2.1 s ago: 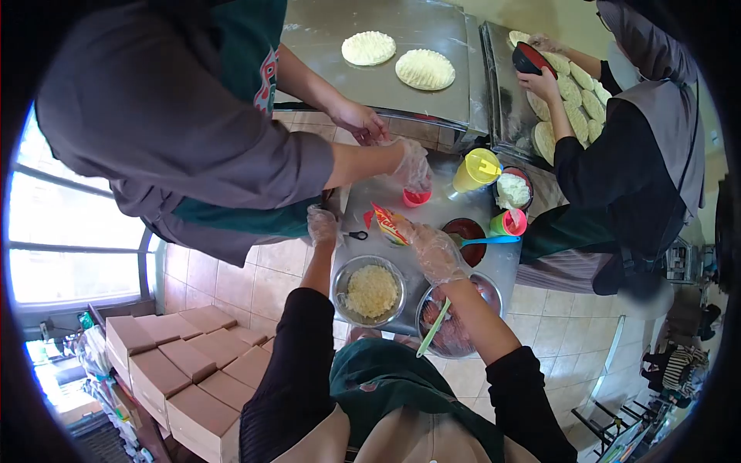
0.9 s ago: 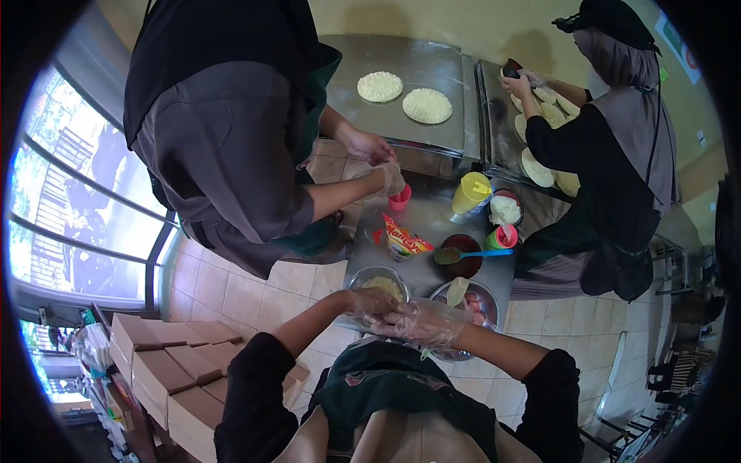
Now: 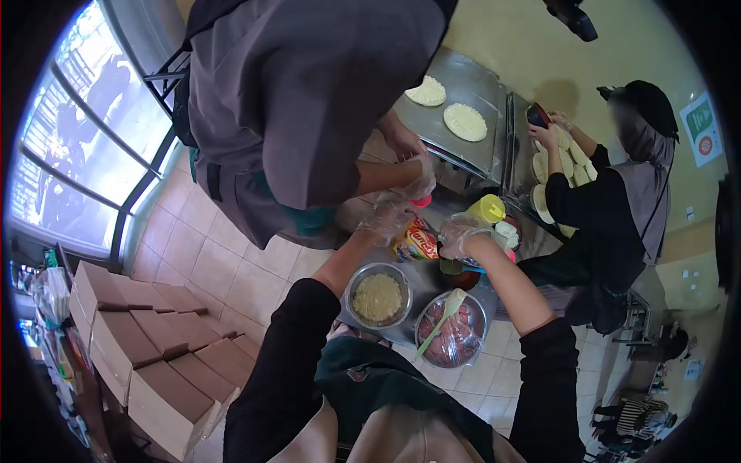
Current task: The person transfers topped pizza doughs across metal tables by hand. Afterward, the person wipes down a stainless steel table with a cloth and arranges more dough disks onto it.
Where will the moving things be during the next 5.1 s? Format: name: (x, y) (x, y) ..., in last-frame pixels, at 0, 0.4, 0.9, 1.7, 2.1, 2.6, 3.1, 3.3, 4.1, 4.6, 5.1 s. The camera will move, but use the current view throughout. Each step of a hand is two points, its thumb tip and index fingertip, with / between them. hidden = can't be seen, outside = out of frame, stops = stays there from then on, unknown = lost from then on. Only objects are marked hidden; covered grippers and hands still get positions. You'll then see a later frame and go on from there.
red and yellow mayonnaise pouch: (418, 241) (414, 240) (417, 239) (415, 240) (417, 241) (418, 243) (418, 243) (418, 243) (434, 244) (425, 239) (424, 231)
black scissors: (440, 238) (432, 232) (432, 229) (421, 222) (422, 223) (446, 290) hidden hidden hidden hidden hidden
red pouch corner piece: hidden hidden hidden hidden (411, 212) (371, 237) (380, 250) stops
left hand: (412, 217)/(415, 211) (410, 216)/(412, 211) (410, 213)/(411, 208) (409, 211)/(410, 208) (410, 212)/(412, 208) (366, 234)/(361, 235) (378, 252)/(373, 254) (373, 250)/(368, 241) (392, 283)/(390, 264) (409, 289)/(407, 271) (408, 278)/(401, 259)
right hand: (447, 252)/(450, 238) (445, 245)/(447, 235) (445, 239)/(442, 228) (433, 230)/(429, 217) (429, 229)/(428, 218) (453, 299)/(456, 289) (416, 285)/(418, 281) (418, 276)/(430, 265) (439, 252)/(458, 230) (433, 247)/(443, 234) (443, 232)/(435, 232)

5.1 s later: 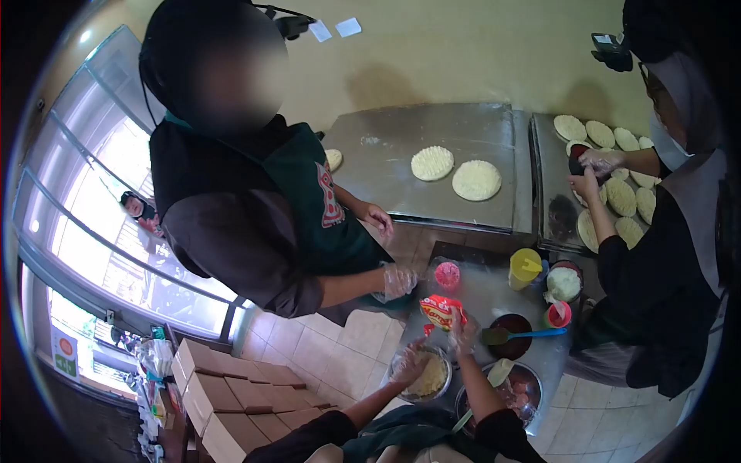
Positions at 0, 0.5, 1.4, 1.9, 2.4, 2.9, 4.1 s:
red and yellow mayonnaise pouch: (441, 311) (452, 310) (472, 299) (466, 299) (458, 298) (466, 304) (471, 305)
left hand: (430, 358)/(424, 340) (446, 336)/(440, 321) (451, 277)/(465, 279) (445, 277)/(458, 279) (450, 280)/(457, 286) (456, 314)/(446, 300) (397, 329)/(422, 314)
right hand: (454, 312)/(451, 311) (467, 291)/(465, 294) (448, 268)/(458, 266) (447, 270)/(458, 269) (460, 268)/(461, 275) (475, 288)/(475, 291) (499, 152)/(504, 158)

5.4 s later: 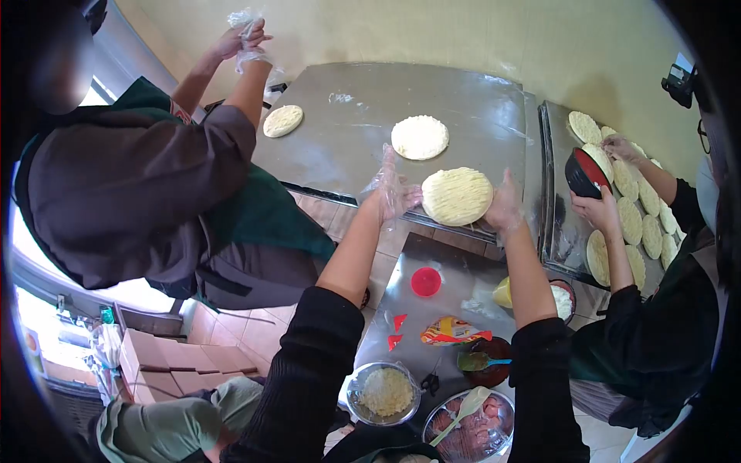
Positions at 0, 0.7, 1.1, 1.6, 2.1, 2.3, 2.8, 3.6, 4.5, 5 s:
pizza dough with cheese and mayonnaise stripes: (456, 196) (480, 179) (487, 177) (488, 176) (489, 188) (496, 256) outside outside (665, 410) (690, 350)
pale cheese-topped pizza dough: (419, 138) (419, 138) (424, 134) (398, 158) (351, 244) (323, 330) (416, 437) outside (691, 352) (669, 294)
left hand: (384, 148)/(401, 180) (359, 124)/(390, 150) (369, 134)/(412, 131) (359, 163)/(387, 146) (320, 239)/(338, 221) (296, 316)/(322, 300) (394, 425)/(427, 428) outside (690, 352)/(696, 342) (663, 297)/(667, 282)
right hand: (507, 169)/(467, 174) (536, 192)/(499, 176) (541, 196)/(503, 175) (543, 198)/(507, 174) (548, 215)/(509, 187) (558, 289)/(518, 254) outside unknown

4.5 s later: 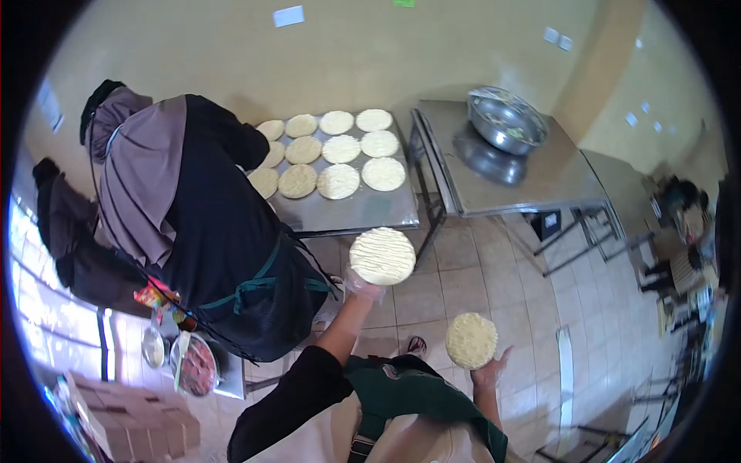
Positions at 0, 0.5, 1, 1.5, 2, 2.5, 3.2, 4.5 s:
pizza dough with cheese and mayonnaise stripes: (471, 340) (453, 252) (408, 233) (368, 216) (361, 213) (344, 217) stops
pale cheese-topped pizza dough: (382, 256) (324, 216) (298, 217) stops
left hand: (353, 256)/(375, 241) (306, 222)/(313, 208) (282, 226)/(281, 212) (278, 223)/(280, 210) (312, 244)/(333, 241) (318, 243)/(338, 234) (317, 237)/(334, 236) (370, 305)/(369, 308)
right hand: (514, 348)/(485, 335) (493, 237)/(459, 241) unknown

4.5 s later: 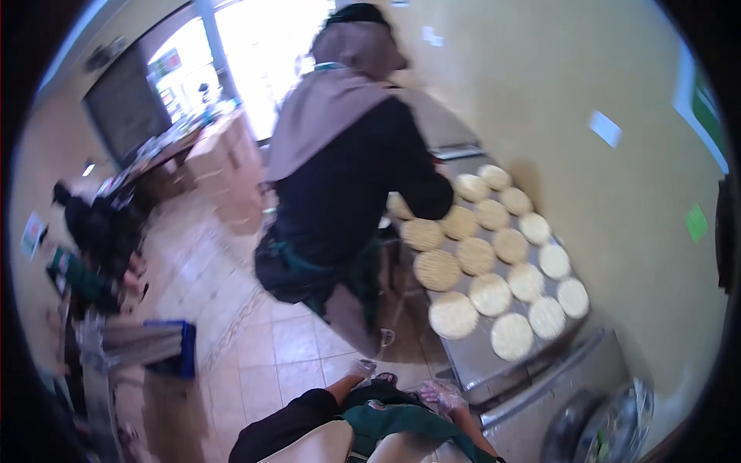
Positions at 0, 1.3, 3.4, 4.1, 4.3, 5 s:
left hand: (375, 365)/(374, 365) (198, 381)/(161, 386) (192, 420)/(195, 420) (214, 399)/(214, 399) (218, 407)/(215, 405) outside
right hand: (429, 382)/(424, 384) (174, 336)/(169, 353) (199, 391)/(213, 403) (191, 394)/(211, 404) (200, 393)/(221, 402) (260, 370)/(265, 371)

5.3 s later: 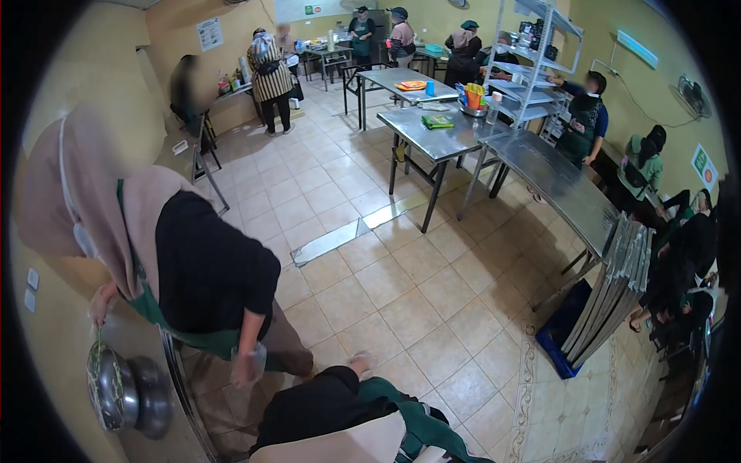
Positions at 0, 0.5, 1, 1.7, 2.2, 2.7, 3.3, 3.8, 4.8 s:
left hand: (377, 361)/(373, 361) (423, 372)/(424, 367) (526, 371)/(524, 369) (586, 381)/(580, 379) (602, 434)/(601, 435) unknown
right hand: (453, 430)/(454, 428) (459, 459)/(456, 459) outside outside outside outside unknown

